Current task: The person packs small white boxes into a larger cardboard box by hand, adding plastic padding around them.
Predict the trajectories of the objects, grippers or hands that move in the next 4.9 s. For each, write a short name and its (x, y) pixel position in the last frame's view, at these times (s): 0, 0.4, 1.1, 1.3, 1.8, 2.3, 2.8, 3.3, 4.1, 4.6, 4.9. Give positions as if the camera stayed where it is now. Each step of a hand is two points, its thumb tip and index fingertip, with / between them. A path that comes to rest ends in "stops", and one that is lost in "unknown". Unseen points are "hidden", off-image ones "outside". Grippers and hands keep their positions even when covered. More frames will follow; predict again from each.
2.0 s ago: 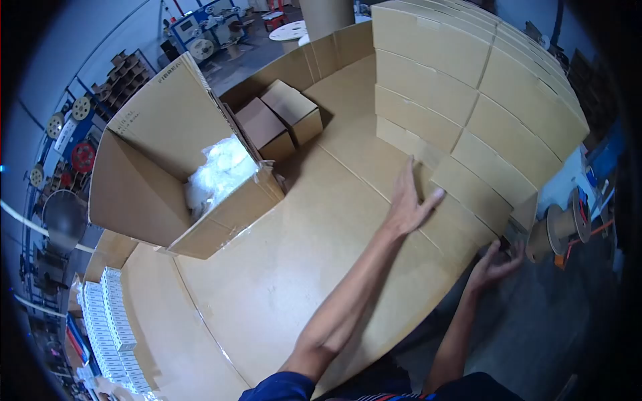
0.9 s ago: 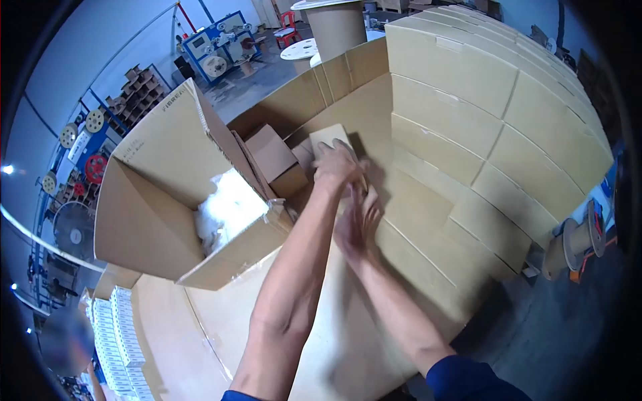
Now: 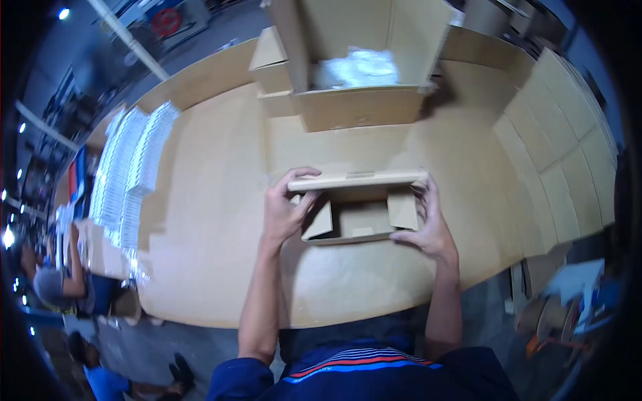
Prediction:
small brown cardboard box: (359, 209) (341, 222) (350, 143) (358, 131) (360, 136) (363, 132) (377, 128) (358, 125) stops
small white product box: hidden hidden hidden hidden hidden hidden hidden hidden (129, 188) (139, 194) (149, 170)
left hand: (318, 190)/(315, 178) (301, 194)/(282, 175) (325, 158)/(297, 124) (334, 134)/(308, 110) (293, 138)/(304, 140) (312, 130)/(312, 124) (337, 125)/(327, 114) (255, 183)/(236, 164) (144, 202)/(131, 190) (141, 201)/(137, 193) (154, 190)/(147, 181)
right hand: (390, 239)/(421, 171) (379, 256)/(393, 192) (383, 154)/(390, 123) (388, 139)/(396, 112) (417, 123)/(412, 127) (415, 115)/(413, 115) (431, 113)/(432, 112) (392, 115)/(399, 94) (153, 177)/(139, 173) (153, 178)/(137, 172) (155, 164)/(156, 146)

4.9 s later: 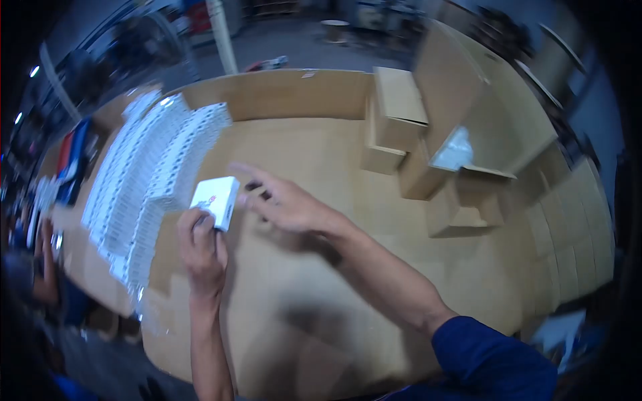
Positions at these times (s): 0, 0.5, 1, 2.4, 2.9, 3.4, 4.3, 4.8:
small white product box: (215, 202) (509, 169) (525, 128) (508, 208) (485, 275) (490, 283) stops
clear plastic bag: hidden hidden hidden (499, 204) (459, 291) (463, 301) (456, 286) (448, 298)
left hand: (215, 232)/(212, 220) (496, 188)/(500, 175) (445, 189)/(450, 188) (502, 186)/(491, 183) (443, 273)/(435, 268) (467, 310)/(474, 305) (429, 305)/(421, 282) (449, 314)/(442, 292)
right hand: (240, 201)/(235, 169) (503, 186)/(498, 179) (525, 144)/(517, 137) (496, 220)/(491, 212) (467, 297)/(465, 284) (468, 302)/(475, 296) (470, 301)/(471, 295) (471, 307)/(475, 299)

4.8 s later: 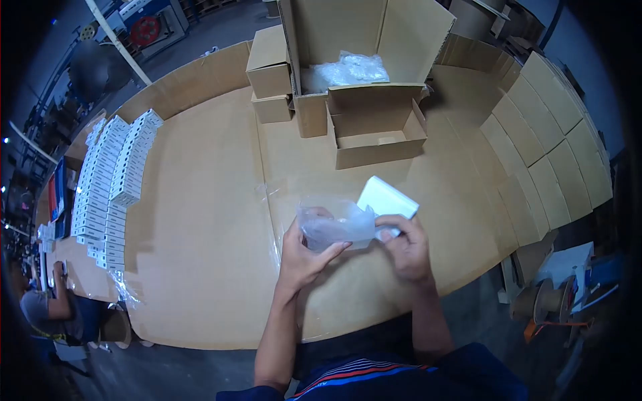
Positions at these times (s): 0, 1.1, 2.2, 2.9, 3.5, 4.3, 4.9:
small white product box: (386, 204) (336, 197) (361, 190) (323, 205) (341, 221) (344, 223) (340, 227)
clear plastic bag: (336, 225) (338, 237) (342, 236) (332, 244) (341, 216) (344, 218) (337, 222)
left hand: (345, 245)/(327, 219) (347, 243)/(326, 220) (345, 247)/(328, 224) (300, 222)/(314, 211) (309, 220)/(312, 193) (325, 213)/(334, 210) (310, 210)/(305, 190)
right hand: (376, 235)/(378, 224) (357, 193)/(367, 164) (382, 181)/(393, 164) (363, 200)/(356, 186) (369, 203)/(363, 196) (357, 213)/(349, 210) (348, 237)/(342, 216)

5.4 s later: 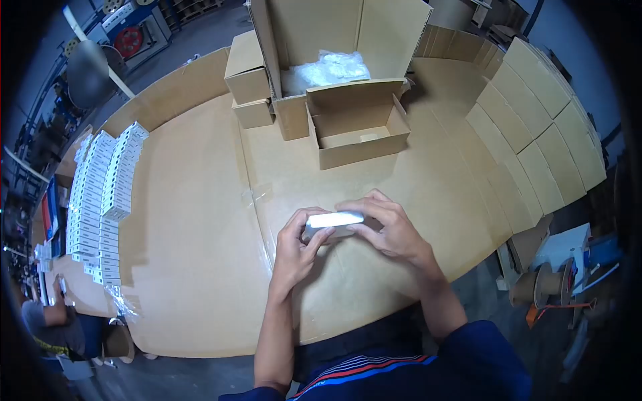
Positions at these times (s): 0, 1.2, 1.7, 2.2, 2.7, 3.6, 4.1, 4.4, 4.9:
small white product box: (334, 222) (399, 111) (393, 120) stops
clear plastic bag: (333, 225) (397, 112) (393, 120) stops
small white product box: hidden hidden hidden hidden (104, 212) (119, 210) (258, 115) (380, 27) (379, 31)
left hand: (329, 230)/(325, 215) (342, 178)/(327, 142) (341, 179)/(328, 143) (224, 215)/(190, 186) (122, 216)/(106, 206) (126, 221)/(117, 216) (257, 149)/(249, 136) (333, 71)/(332, 63) (319, 112)/(321, 114)
right hand: (351, 231)/(343, 211) (407, 117)/(410, 111) (404, 126)/(406, 123) (331, 122)/(331, 94) (134, 202)/(120, 195) (125, 194)/(112, 177) (268, 136)/(252, 129) (388, 43)/(373, 40) (389, 47)/(374, 45)

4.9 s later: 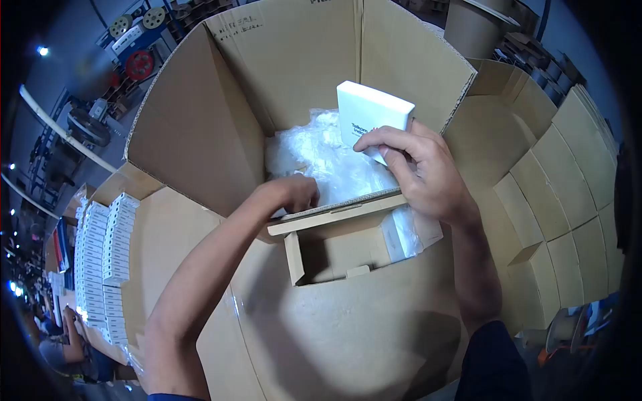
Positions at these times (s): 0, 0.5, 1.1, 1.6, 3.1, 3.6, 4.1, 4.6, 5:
small white product box: (374, 119) (372, 111) (364, 221) (329, 375) (323, 366) (328, 363) (324, 354) (344, 364) outside
clear plastic bag: hidden (309, 165) (280, 246) (296, 376) (290, 383) (273, 357) (282, 363) (284, 376) (295, 384)
left hand: (305, 209)/(309, 207) (299, 133)/(289, 136) (261, 284)/(229, 256) (294, 378)/(283, 368) (269, 369)/(268, 360) (282, 369)/(287, 359) (272, 373)/(264, 368) (301, 395)/(283, 374) (304, 397)/(288, 380)
right hand: (390, 150)/(365, 150) (367, 144)/(357, 129) (321, 264)/(344, 241) (308, 389)/(315, 378) (311, 384)/(315, 375) (301, 381)/(309, 373) (303, 380)/(313, 372) (347, 375)/(355, 358) outside

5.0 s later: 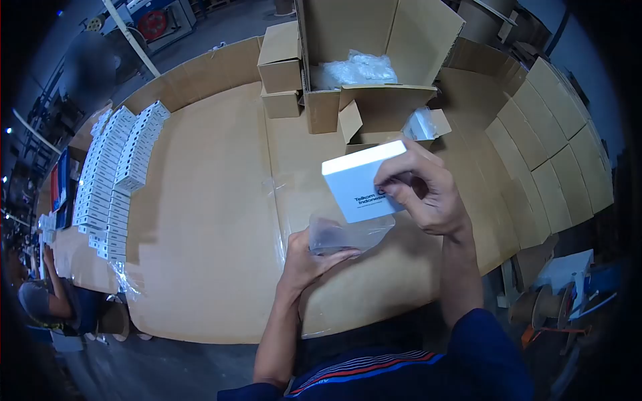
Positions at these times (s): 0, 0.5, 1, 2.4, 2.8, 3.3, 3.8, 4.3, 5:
small white product box: (365, 182) (332, 201) (326, 202) (340, 223) (335, 223) (335, 224) (379, 193) (425, 113) (415, 124)
clear plastic bag: (348, 234) (339, 235) (331, 235) (338, 218) (332, 218) (333, 226) (375, 195) (422, 113) (413, 124)
left hand: (356, 252)/(341, 231) (352, 247)/(332, 216) (302, 220)/(317, 210) (318, 211)/(332, 213) (304, 207)/(312, 194) (330, 233)/(327, 219) (358, 206)/(345, 174) (361, 183)/(358, 140) (365, 184)/(356, 140)
right hand: (385, 190)/(380, 181) (363, 191)/(341, 190) (361, 205)/(358, 174) (352, 218)/(345, 214) (342, 232)/(337, 214) (347, 229)/(344, 209) (397, 201)/(398, 188) (430, 127)/(434, 118) (422, 130)/(423, 130)

